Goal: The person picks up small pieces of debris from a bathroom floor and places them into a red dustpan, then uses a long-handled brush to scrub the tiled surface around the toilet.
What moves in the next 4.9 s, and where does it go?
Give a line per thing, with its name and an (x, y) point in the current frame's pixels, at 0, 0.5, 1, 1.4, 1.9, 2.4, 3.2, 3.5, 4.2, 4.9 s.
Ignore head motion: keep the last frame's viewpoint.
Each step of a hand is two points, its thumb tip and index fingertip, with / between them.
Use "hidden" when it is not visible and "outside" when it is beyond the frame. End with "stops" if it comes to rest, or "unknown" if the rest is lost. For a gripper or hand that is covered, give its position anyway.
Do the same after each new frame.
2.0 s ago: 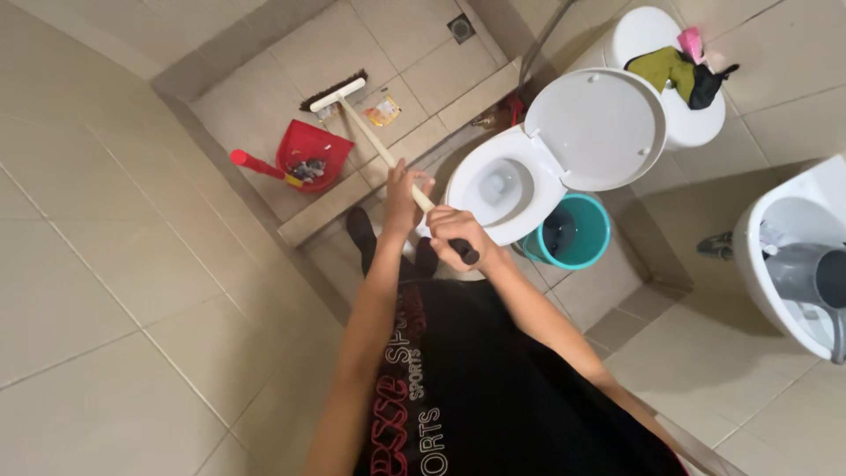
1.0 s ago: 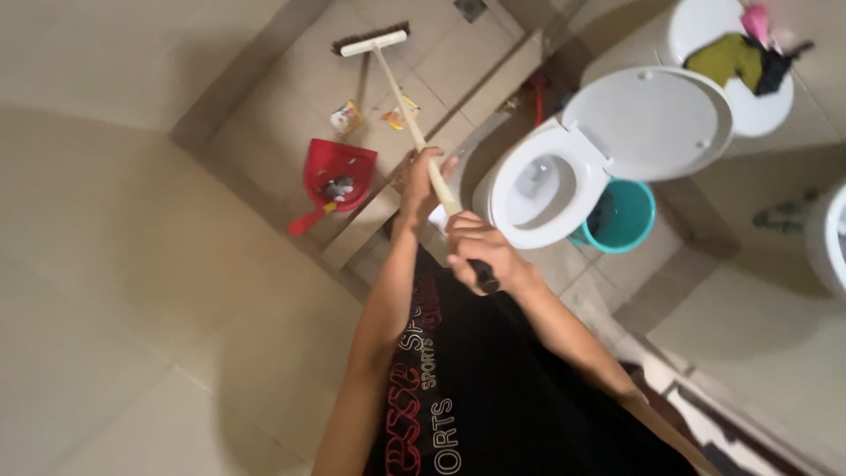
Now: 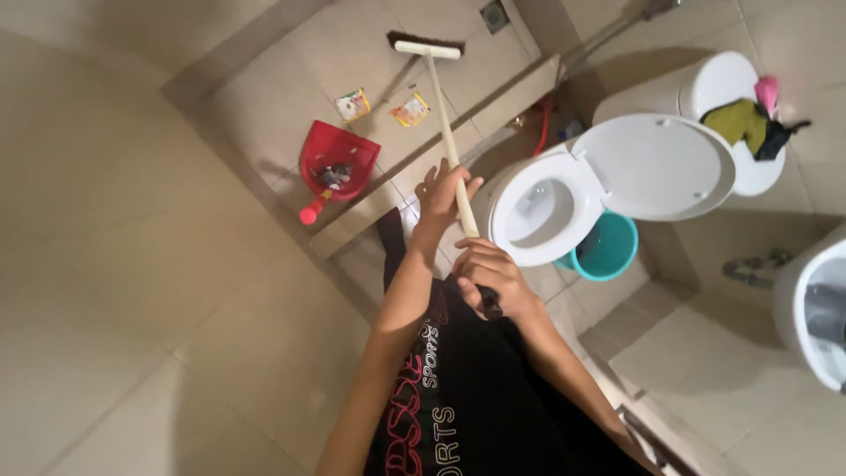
long-handled cream brush with dark bristles: (448, 139) (471, 179) (489, 195) (490, 174) (467, 147) (400, 114) (380, 115) (384, 123) (384, 133) (440, 146)
left hand: (481, 181)/(466, 181) (501, 193)/(489, 193) (516, 202)/(504, 197) (518, 179)/(507, 177) (499, 153)/(484, 154) (438, 127)/(427, 129) (416, 118)/(405, 119) (417, 127)/(406, 127) (423, 130)/(410, 135) (475, 151)/(437, 137)
right hand: (459, 274)/(469, 285) (514, 301)/(519, 310) (536, 333)/(550, 342) (529, 313)/(548, 323) (500, 274)/(521, 286) (445, 239)/(466, 246) (427, 234)/(452, 235) (431, 244)/(450, 244) (437, 248)/(466, 246) (511, 267)/(536, 274)

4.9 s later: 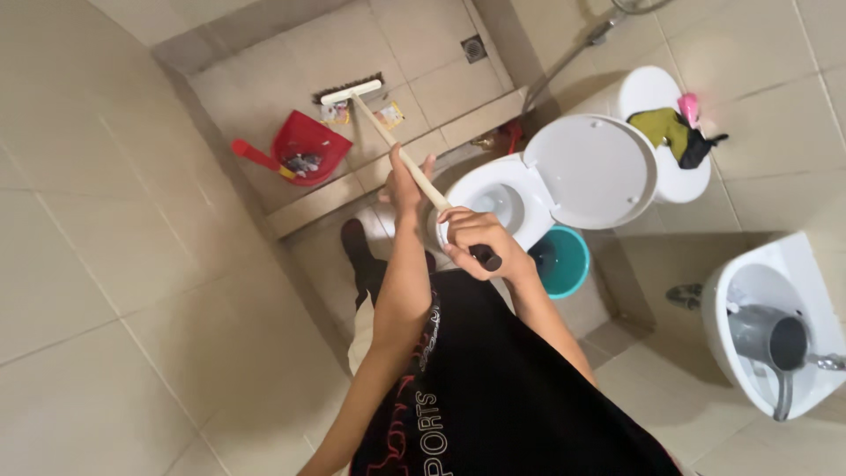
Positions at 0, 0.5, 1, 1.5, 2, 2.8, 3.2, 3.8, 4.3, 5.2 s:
long-handled cream brush with dark bristles: (395, 147) (403, 145) (375, 109) (367, 52) (386, 42) (375, 81) (389, 129) (402, 135) (394, 100) (381, 37)
left hand: (434, 164)/(399, 150) (434, 155)/(402, 145) (417, 134)/(395, 122) (397, 85)/(388, 79) (395, 79)/(401, 70) (419, 108)/(399, 87) (437, 163)/(411, 129) (445, 165)/(420, 137) (434, 137)/(410, 112) (414, 83)/(402, 71)
right hand: (450, 246)/(472, 254) (447, 271)/(470, 278) (408, 206)/(426, 219) (365, 126)/(370, 144) (374, 98)/(378, 104) (415, 155)/(403, 144) (432, 208)/(420, 205) (444, 217)/(426, 210) (409, 182)/(410, 179) (392, 127)/(379, 113)

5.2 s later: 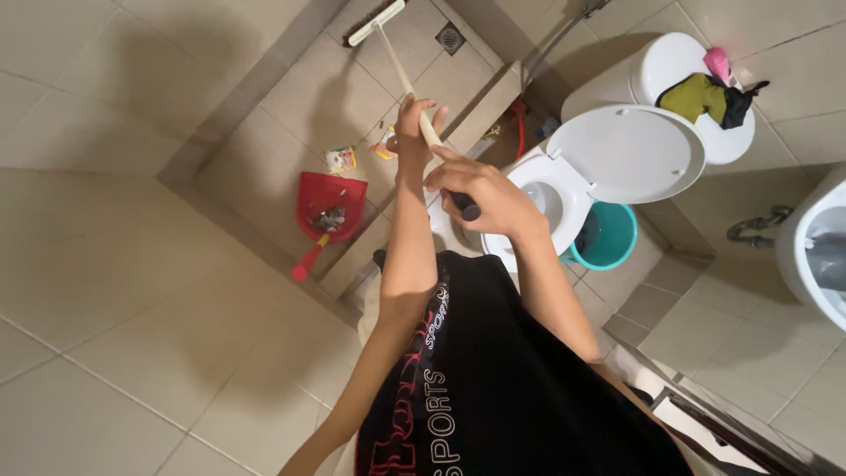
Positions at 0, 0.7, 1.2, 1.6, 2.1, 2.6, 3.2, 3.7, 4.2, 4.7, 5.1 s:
long-handled cream brush with dark bristles: (410, 91) (411, 92) (409, 98) (412, 113) (417, 147) (419, 155) (413, 128) (407, 100) (402, 105) (418, 133) (433, 152)
left hand: (445, 110)/(430, 102) (445, 116)/(432, 112) (443, 119)/(428, 113) (452, 126)/(437, 122) (453, 152)/(438, 147) (445, 149)/(421, 141) (450, 135)/(421, 118) (441, 115)/(409, 92) (441, 133)/(419, 115) (460, 147)/(440, 160) (470, 158)/(452, 172)
right hand: (448, 198)/(434, 190) (451, 204)/(435, 194) (452, 212)/(436, 205) (464, 224)/(452, 218) (470, 251)/(458, 247) (472, 253)/(467, 252) (459, 227)/(450, 219) (445, 197)/(434, 190) (435, 202)/(422, 196) (470, 228)/(451, 218) (483, 249)/(468, 240)

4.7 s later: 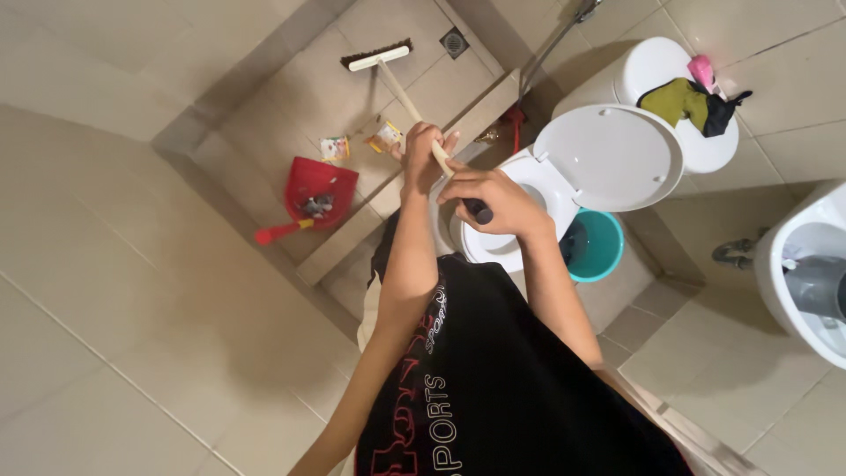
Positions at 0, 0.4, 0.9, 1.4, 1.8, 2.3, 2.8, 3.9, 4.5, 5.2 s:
long-handled cream brush with dark bristles: (416, 116) (430, 137) (429, 139) (438, 117) (437, 103) (449, 127) (459, 122) (496, 168) (511, 219) (500, 251)
left hand: (457, 136)/(437, 148) (468, 148)/(449, 161) (472, 143)/(457, 161) (482, 128)/(464, 143) (483, 114)/(464, 127) (480, 159)/(465, 158) (457, 206)/(466, 167) (516, 225)/(502, 203) (509, 277)/(506, 255) (501, 305)/(497, 289)
right hand: (463, 212)/(445, 201) (476, 234)/(461, 224) (493, 217)/(476, 212) (488, 203)/(469, 198) (486, 190)/(470, 178) (485, 218)/(476, 209) (476, 223)/(473, 221) (505, 266)/(511, 272) (503, 329)/(510, 329) (508, 359)/(513, 363)

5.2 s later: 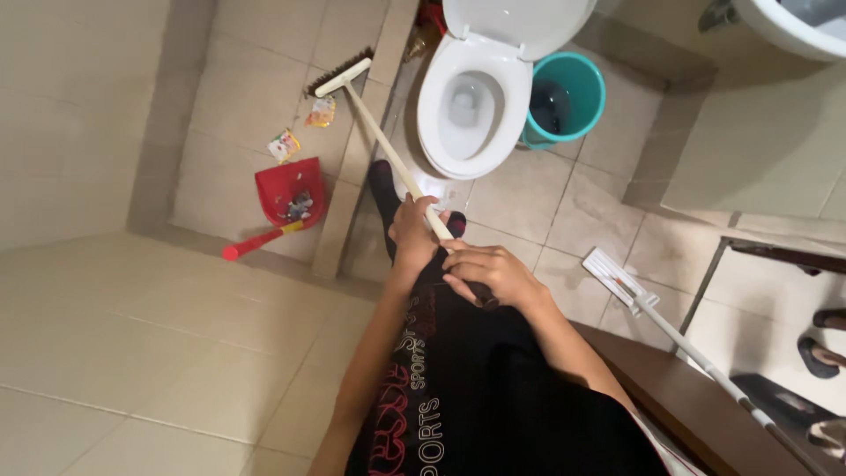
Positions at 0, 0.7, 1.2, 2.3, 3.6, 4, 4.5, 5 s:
long-handled cream brush with dark bristles: (399, 165) (376, 206) (373, 192) (395, 197) (336, 132) (328, 128) (344, 138) (358, 157)
orange and yellow sachet: (321, 112) (307, 161) (316, 146) (323, 145) (283, 124) stops
left hand: (448, 215)/(435, 202) (420, 243)/(395, 219) (413, 239)/(396, 215) (424, 237)/(413, 203) (388, 151)/(371, 151) (379, 141)/(365, 144) (391, 138)/(378, 144) (402, 146)/(391, 156)
right hand: (449, 276)/(454, 277) (423, 294)/(426, 293) (413, 298)/(414, 291) (437, 278)/(433, 259) (379, 249)/(364, 239) (379, 238)/(355, 227) (409, 227)/(387, 224) (441, 227)/(419, 227)

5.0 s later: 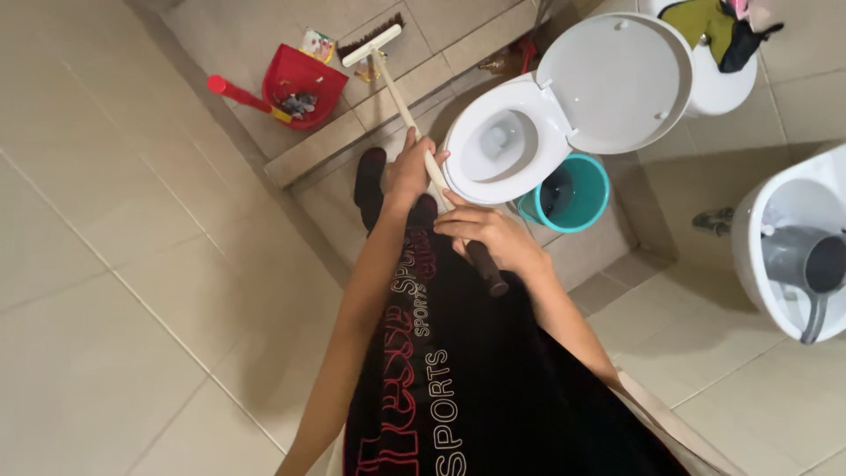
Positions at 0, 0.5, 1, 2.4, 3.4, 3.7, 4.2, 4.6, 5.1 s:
long-handled cream brush with dark bristles: (416, 135) (410, 147) (418, 126) (410, 4) (411, 76) (404, 95) (378, 112) (389, 120) (394, 103)
white printed sachet: (317, 46) (317, 46) (317, 46) (317, 46) (317, 46) (317, 46) (285, 40) (293, 49) (293, 49)
left hand: (448, 154)/(431, 154) (445, 156)/(424, 158) (452, 139)/(429, 139) (441, 88)/(433, 75) (445, 130)/(433, 139) (446, 134)/(440, 145) (436, 133)/(427, 149) (450, 146)/(441, 155) (457, 120)/(441, 141)
right hand: (457, 246)/(439, 232) (474, 242)/(452, 235) (469, 233)/(450, 225) (398, 120)/(400, 102) (413, 185)/(413, 160) (436, 172)/(435, 158) (454, 167)/(449, 155) (470, 198)/(464, 199) (486, 219)/(487, 221)

